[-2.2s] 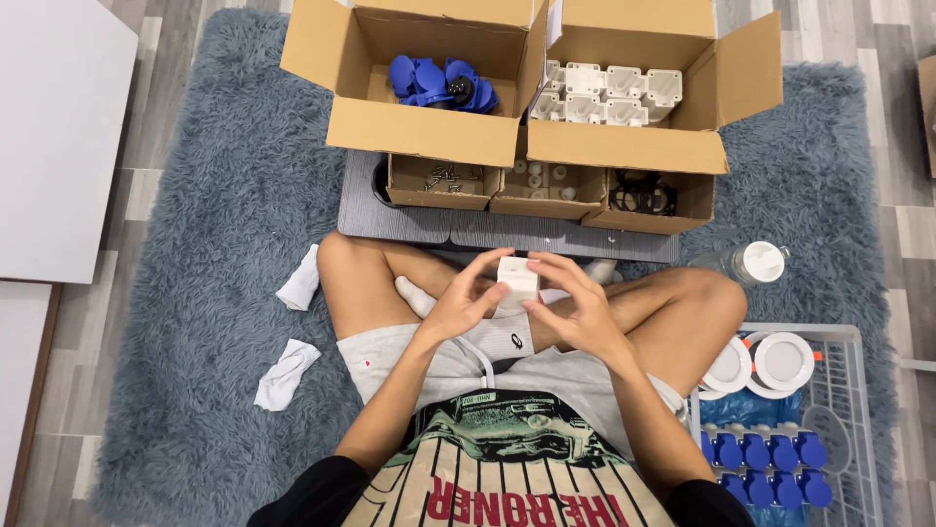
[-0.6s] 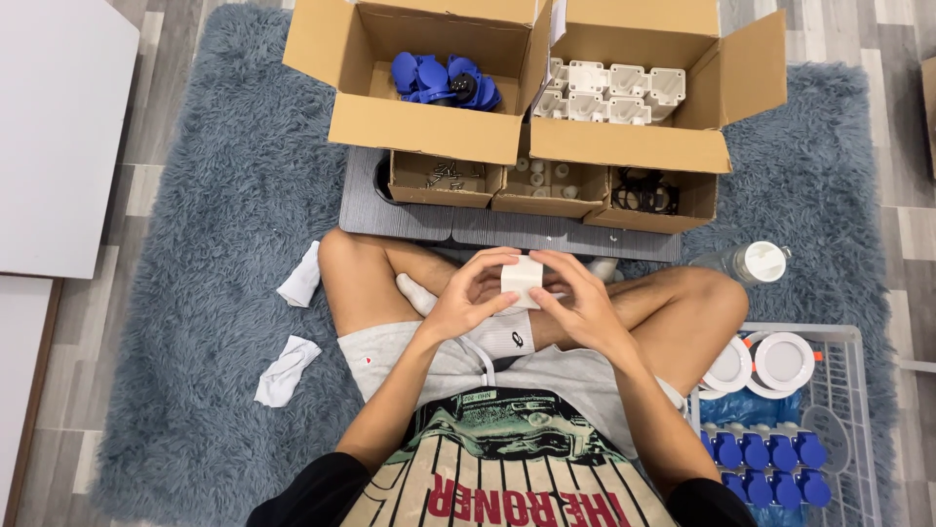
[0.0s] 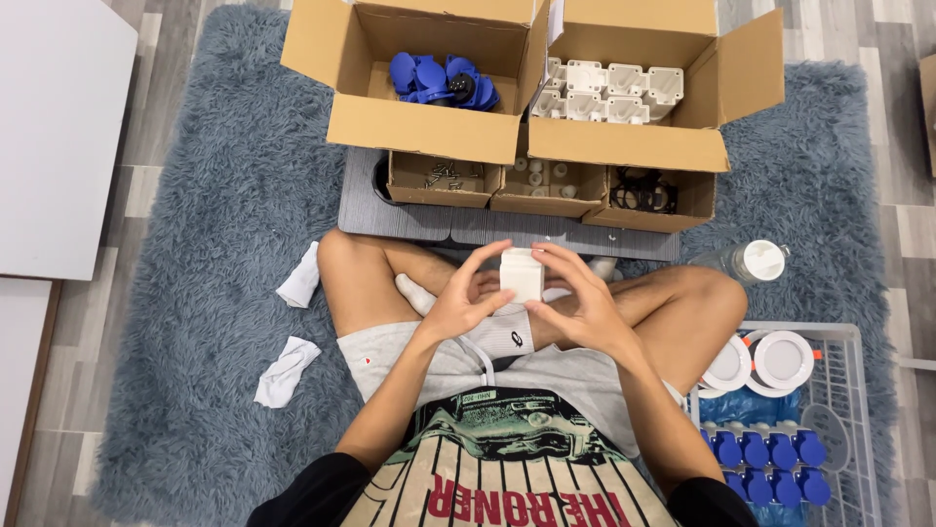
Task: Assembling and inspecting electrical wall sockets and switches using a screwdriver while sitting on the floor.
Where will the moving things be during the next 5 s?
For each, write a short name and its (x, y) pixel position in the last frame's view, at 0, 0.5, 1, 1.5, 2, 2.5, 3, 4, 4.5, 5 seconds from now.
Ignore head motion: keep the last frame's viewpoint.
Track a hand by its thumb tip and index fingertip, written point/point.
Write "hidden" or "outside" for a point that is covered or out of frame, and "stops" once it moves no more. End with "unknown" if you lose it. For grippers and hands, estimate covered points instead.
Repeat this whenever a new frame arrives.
white plastic socket housing: (521, 275) (522, 275) (521, 273) (695, 82) (665, 111) (661, 111) stops
left hand: (512, 296)/(510, 244) (513, 294)/(514, 248) (523, 309)/(514, 250) (529, 307)/(531, 280) (524, 313)/(525, 294) (528, 331)/(529, 320) (517, 493)/(529, 494) (534, 422)/(545, 420) (538, 414)/(549, 409) (534, 369)/(542, 363)
right hand: (529, 304)/(533, 252) (533, 293)/(529, 255) (534, 299)/(536, 252) (686, 118)/(719, 53) (677, 123)/(674, 86) (658, 122)/(670, 81) (670, 247)/(691, 207) (849, 469)/(883, 477) unknown

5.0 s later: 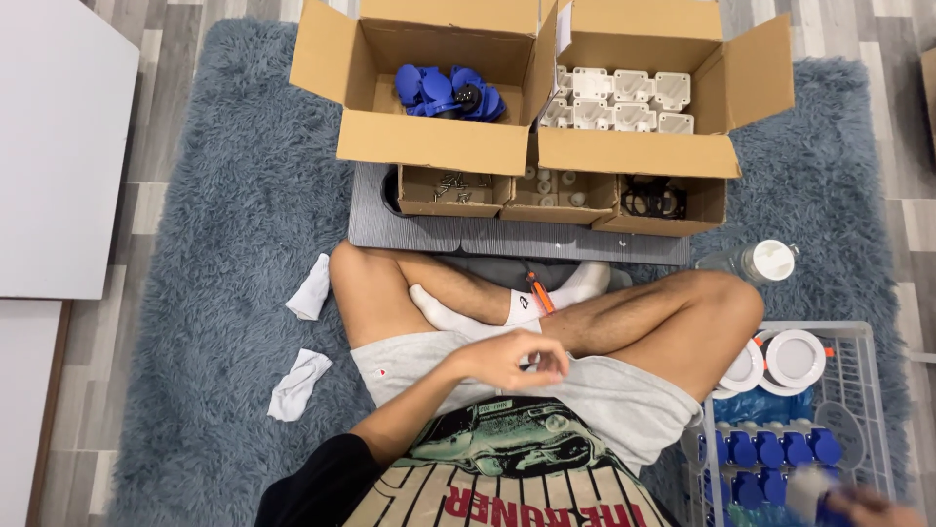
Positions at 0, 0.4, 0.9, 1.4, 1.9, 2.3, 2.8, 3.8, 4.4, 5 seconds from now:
white socket with blue cover: hidden (659, 308) (538, 253) (529, 243) stops
left hand: (557, 382)/(564, 375) (555, 315)/(558, 287) (530, 272)/(532, 238) (522, 257)/(527, 229) (519, 247)/(525, 233) (527, 245)/(513, 242) (516, 250)/(528, 234) (524, 247)/(518, 237) (518, 250)/(531, 239) (542, 235)/(531, 235)

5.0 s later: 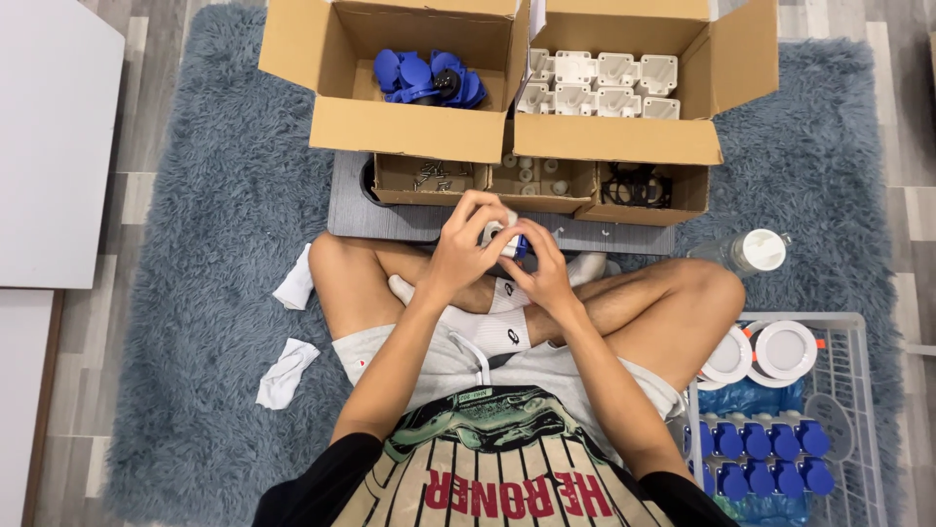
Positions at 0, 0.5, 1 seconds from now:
left hand: (520, 224)/(508, 225) (526, 229)/(529, 222) (503, 280)/(502, 276)
right hand: (498, 255)/(517, 223) (500, 255)/(518, 223) (511, 267)/(535, 231)

